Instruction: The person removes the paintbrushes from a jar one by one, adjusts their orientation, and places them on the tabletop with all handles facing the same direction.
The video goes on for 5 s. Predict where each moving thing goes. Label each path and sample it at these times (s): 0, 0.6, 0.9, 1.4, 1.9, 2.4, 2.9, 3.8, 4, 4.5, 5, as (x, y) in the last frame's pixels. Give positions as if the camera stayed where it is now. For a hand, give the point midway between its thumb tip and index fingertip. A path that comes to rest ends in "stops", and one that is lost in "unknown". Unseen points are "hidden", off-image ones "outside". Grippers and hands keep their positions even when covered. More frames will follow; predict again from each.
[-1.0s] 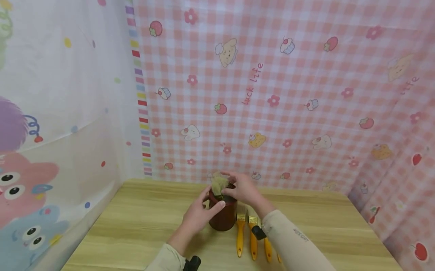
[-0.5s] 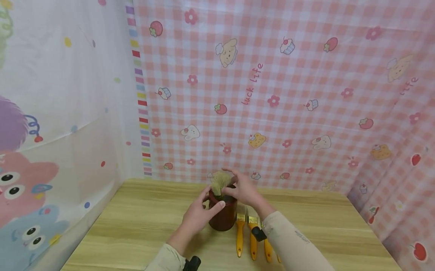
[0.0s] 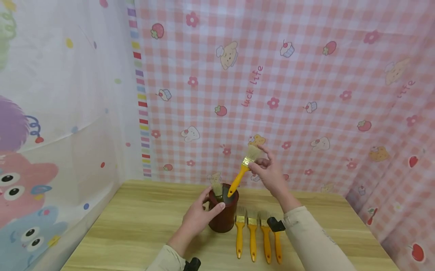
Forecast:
wide yellow-handled paintbrush: (243, 172) (287, 194) (298, 210) (297, 228) (292, 238) (292, 238) (291, 238) (291, 239) (291, 239) (289, 240) (294, 235)
right hand: (250, 153) (288, 173) (296, 187) (291, 202) (285, 211) (282, 212) (281, 214) (282, 215) (282, 215) (281, 213) (264, 189)

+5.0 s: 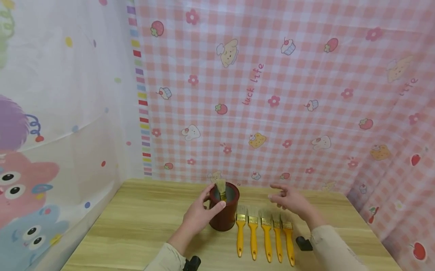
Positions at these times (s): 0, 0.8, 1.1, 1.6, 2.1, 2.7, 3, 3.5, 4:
narrow yellow-handled paintbrush: (222, 191) (222, 191) (221, 190) (220, 189) (234, 175) (292, 209) (306, 239) (301, 240) (301, 239)
right hand: (265, 188) (223, 179) (220, 181) (218, 181) (239, 157) (289, 186) (297, 210) (293, 215) (292, 214)

